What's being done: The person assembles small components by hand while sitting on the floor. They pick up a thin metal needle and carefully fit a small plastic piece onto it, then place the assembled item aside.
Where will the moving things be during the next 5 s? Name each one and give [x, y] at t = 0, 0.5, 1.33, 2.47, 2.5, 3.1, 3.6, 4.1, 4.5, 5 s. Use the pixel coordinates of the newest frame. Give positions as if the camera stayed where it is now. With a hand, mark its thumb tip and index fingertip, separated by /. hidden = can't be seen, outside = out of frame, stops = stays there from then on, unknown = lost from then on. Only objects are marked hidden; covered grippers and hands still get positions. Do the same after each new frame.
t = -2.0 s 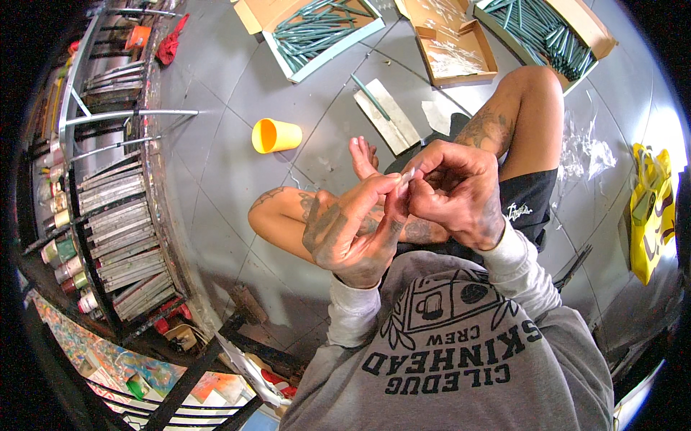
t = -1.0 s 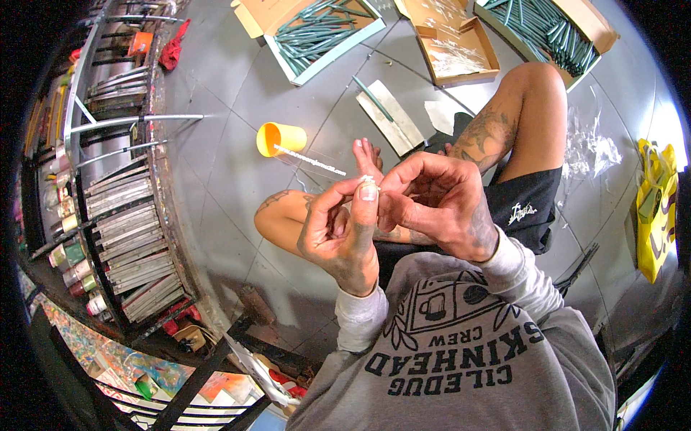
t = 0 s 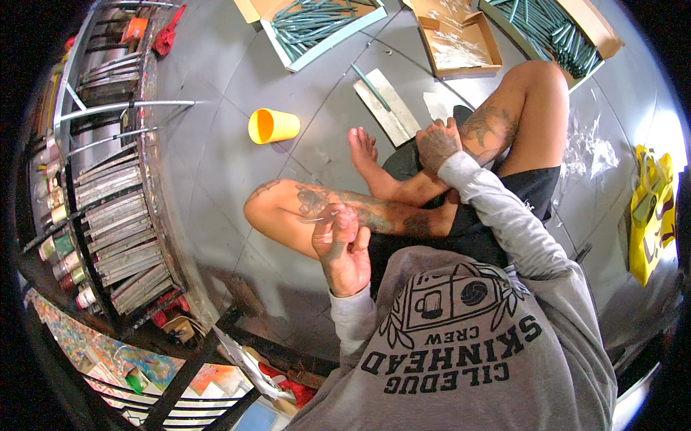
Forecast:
clear plastic strip with white print: [313, 220] [318, 219] [290, 232] [292, 242] stops
thin wooden toothpick: hidden hidden [378, 188] [390, 222] stops
left hand: [339, 219]/[336, 204] [344, 211]/[346, 201] [325, 212]/[322, 197] [336, 219]/[328, 198] [335, 218]/[328, 198] [328, 222]/[328, 209] [329, 221]/[332, 207] [329, 222]/[336, 211] [333, 221]/[329, 205] [326, 223]/[335, 214]
right hand: [424, 147]/[427, 145] [425, 156]/[429, 143] [395, 203]/[393, 191] [387, 237]/[379, 223] stops

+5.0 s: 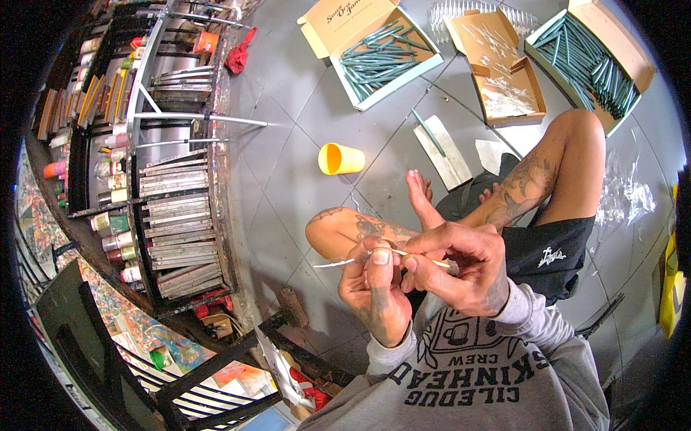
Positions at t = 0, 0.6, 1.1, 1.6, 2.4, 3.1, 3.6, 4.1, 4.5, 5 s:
clear plastic strip with white print: [348, 262] [348, 263] [348, 263] [352, 258] [366, 267] [390, 274] [365, 271] stops
thin wooden toothpick: [421, 258] [421, 260] [422, 258] [425, 249] [423, 241] hidden hidden hidden hidden hidden
left hand: [374, 252]/[382, 246] [374, 254]/[389, 252] [382, 253]/[385, 241] [390, 255]/[386, 242] [395, 248]/[386, 235] [325, 274]/[399, 254] [403, 265]/[405, 255] [397, 256]/[395, 252] [394, 250]/[395, 250] [387, 250]/[391, 245]
right hand: [417, 266]/[411, 258] [416, 269]/[409, 261] [420, 266]/[414, 263] [427, 259]/[418, 256] [427, 251]/[426, 244] [431, 257]/[431, 241] [432, 268]/[432, 249] [452, 272]/[441, 256] [462, 270]/[448, 254] [444, 260]/[431, 243]

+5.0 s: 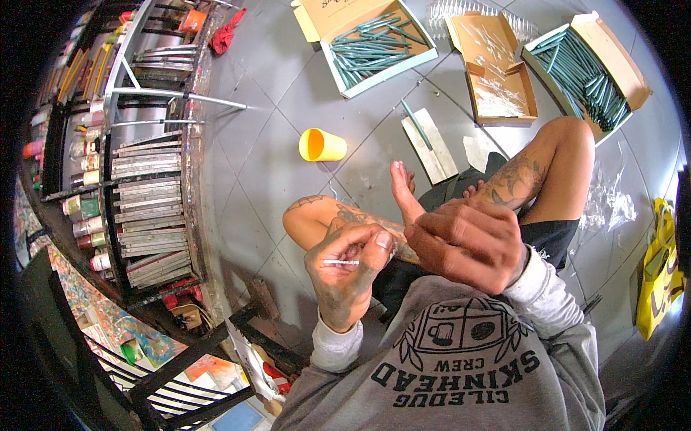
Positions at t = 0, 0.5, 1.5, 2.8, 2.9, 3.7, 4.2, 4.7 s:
clear plastic strip with white print: [351, 263] [349, 266] [344, 261] [406, 229] [407, 231] [402, 236] [410, 226] [420, 208]
thin wooden toothpick: hidden hidden [431, 275] [446, 216] [446, 215] [440, 219] [448, 225] [447, 207]
left hand: [383, 241]/[385, 236] [386, 243]/[384, 238] [371, 234]/[368, 226] [390, 226]/[403, 224] [390, 225]/[399, 224] [383, 230]/[393, 230] [387, 226]/[402, 222] [415, 247]/[405, 228]
right hand: [441, 254]/[432, 235] [423, 259]/[424, 245] [418, 249]/[416, 252] [431, 245]/[417, 206] [430, 244]/[417, 203] [422, 249]/[407, 224] [421, 242]/[421, 225] [426, 227]/[430, 213]

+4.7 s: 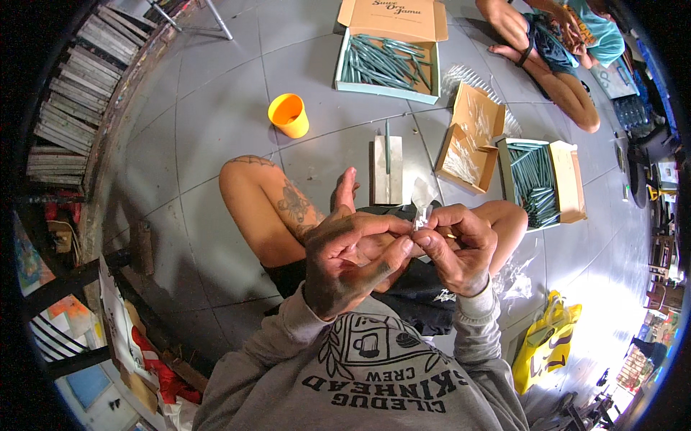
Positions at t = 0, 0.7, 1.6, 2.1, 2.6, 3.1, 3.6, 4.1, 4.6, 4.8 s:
clear plastic strip with white print: [420, 219] [413, 219] [397, 178] [401, 175] [394, 140] [390, 134] [387, 138] stops
thin wooden toothpick: [448, 227] [463, 205] hidden hidden hidden hidden hidden hidden hidden hidden
left hand: [402, 251]/[398, 230] [397, 242]/[395, 238] [396, 184]/[394, 179] [400, 180]/[402, 179] [371, 121]/[367, 121] [386, 120]/[385, 126] [387, 122]/[385, 124] [385, 120]/[384, 124] [381, 124]/[376, 134] [386, 128]/[377, 134]
right hand: [419, 236]/[423, 226] [431, 216]/[430, 205] [417, 192]/[424, 185] [407, 183]/[406, 176] [401, 144]/[400, 147] [396, 141]/[393, 142] [392, 146]/[391, 149] stops

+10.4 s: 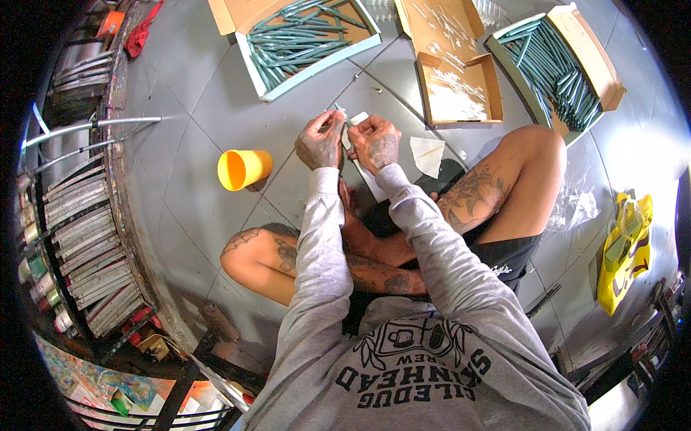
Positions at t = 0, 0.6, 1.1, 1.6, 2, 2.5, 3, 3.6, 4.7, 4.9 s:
clear plastic strip with white print: [344, 115] [344, 114] [347, 118] [349, 120] [350, 120] [352, 124] stops
left hand: [339, 114]/[330, 114] [332, 105]/[332, 103] [343, 108]/[336, 109] [343, 108]/[338, 109] [345, 107]/[339, 107] [345, 107]/[339, 108] [345, 107]/[340, 108] [346, 106]/[342, 107] [344, 106]/[338, 106] [348, 115]/[337, 111]
right hand: [350, 128]/[356, 132] [350, 132]/[356, 132] [357, 128]/[361, 133] [359, 127]/[362, 137] [359, 133]/[366, 139] [361, 139]/[365, 142] [364, 141]/[370, 146] [369, 144]/[378, 149] [366, 146]/[386, 147] [365, 147]/[385, 147]

